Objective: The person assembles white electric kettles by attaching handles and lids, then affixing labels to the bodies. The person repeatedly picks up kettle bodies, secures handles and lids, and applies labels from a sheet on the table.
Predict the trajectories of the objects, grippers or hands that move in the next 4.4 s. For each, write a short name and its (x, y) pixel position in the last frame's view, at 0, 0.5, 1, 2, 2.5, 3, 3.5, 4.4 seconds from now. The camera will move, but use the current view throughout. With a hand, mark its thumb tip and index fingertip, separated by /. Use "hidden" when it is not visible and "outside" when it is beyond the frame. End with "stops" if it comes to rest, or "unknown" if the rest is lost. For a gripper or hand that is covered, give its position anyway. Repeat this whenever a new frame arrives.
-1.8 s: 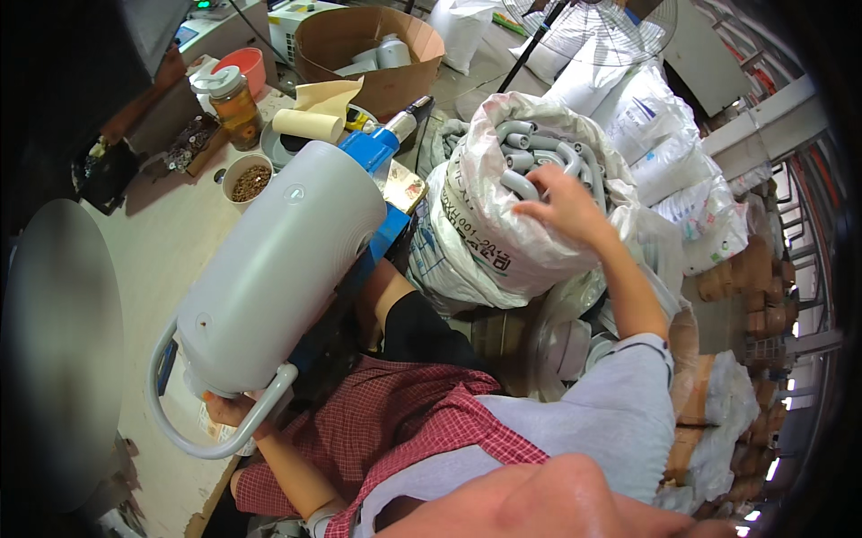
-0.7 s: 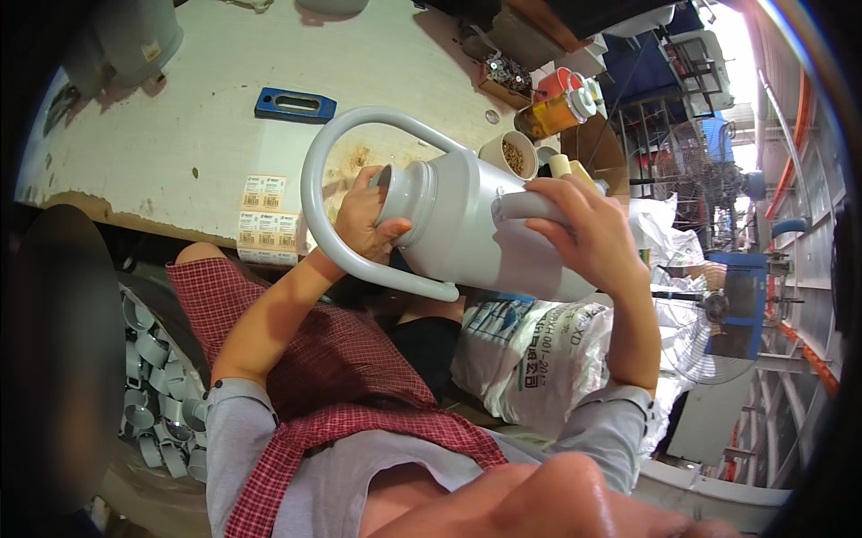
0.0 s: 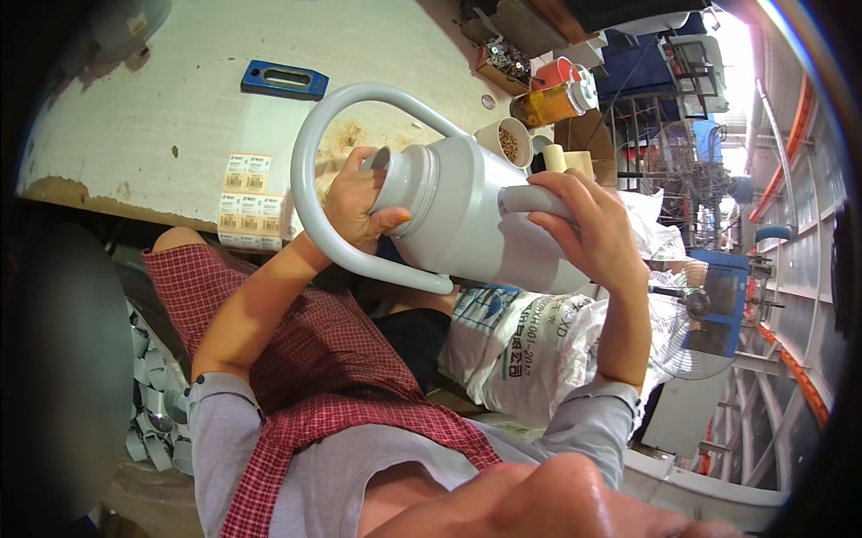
grey kettle body with loop handle: (485, 218) (484, 214) (482, 218) (298, 210) (256, 206) (259, 222) (273, 246) (276, 238)
grey plastic side handle: (539, 200) (535, 199) (531, 198) (253, 99) (175, 109) (179, 124) (196, 142) (219, 147)
left hand: (415, 215)/(407, 194) (413, 223)/(406, 197) (412, 226)/(404, 198) (98, 265)/(128, 233) (81, 302)/(100, 261) (82, 318)/(98, 267) (90, 335)/(111, 278) (96, 304)/(120, 272)
right hand: (533, 217)/(540, 181) (527, 216)/(534, 180) (517, 214)/(532, 185) (484, 245)/(486, 240) (506, 223)/(507, 217) (484, 193)/(495, 194) (483, 235)/(486, 222) (519, 220)/(530, 215)

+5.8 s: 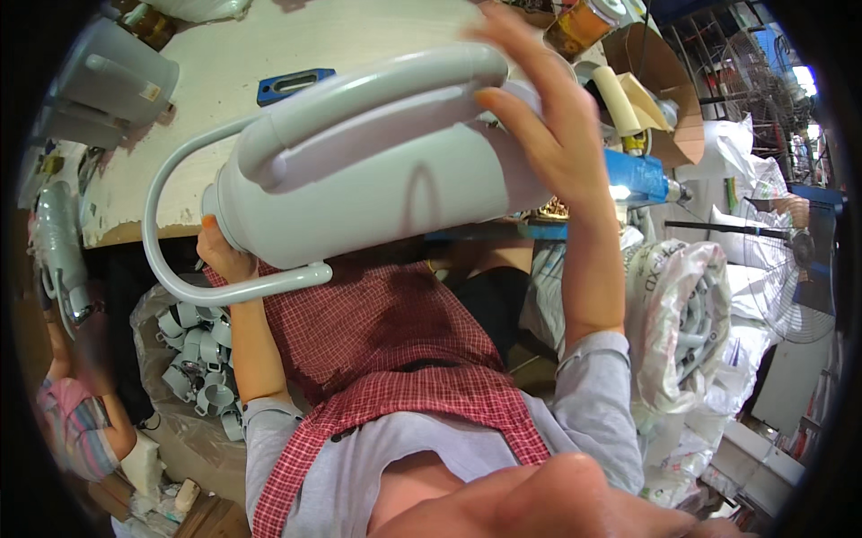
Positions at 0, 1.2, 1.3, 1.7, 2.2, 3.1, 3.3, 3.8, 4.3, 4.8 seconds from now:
grey kettle body with loop handle: (377, 178) (374, 195) (381, 193) (345, 137) (326, 125) (247, 324) (239, 339) (256, 380) (277, 331) (301, 329)
grey plastic side handle: (370, 85) (381, 107) (374, 103) (304, 59) (295, 37) (159, 260) (165, 286) (351, 418) (302, 371) (311, 334)
round grey base cap: hidden hidden hidden hidden (641, 436) (350, 268) (342, 246) (350, 295) (389, 385) (402, 389)
left hand: (200, 217)/(239, 226) (205, 237)/(240, 235) (206, 234)/(233, 222) (189, 215)/(203, 202) (174, 196)/(197, 182) (176, 385)/(184, 358) (170, 423)/(171, 393) (170, 449)/(166, 424) (160, 295)/(175, 298) (186, 263)/(201, 274)
right hand: (500, 99)/(501, 38) (494, 132)/(482, 90) (488, 131)/(479, 87) (607, 280)/(644, 254) (646, 438)/(662, 437) (372, 356)/(357, 268) (364, 329)/(342, 244) (333, 284)/(334, 283) (310, 149)/(314, 133) (304, 148)/(306, 142)

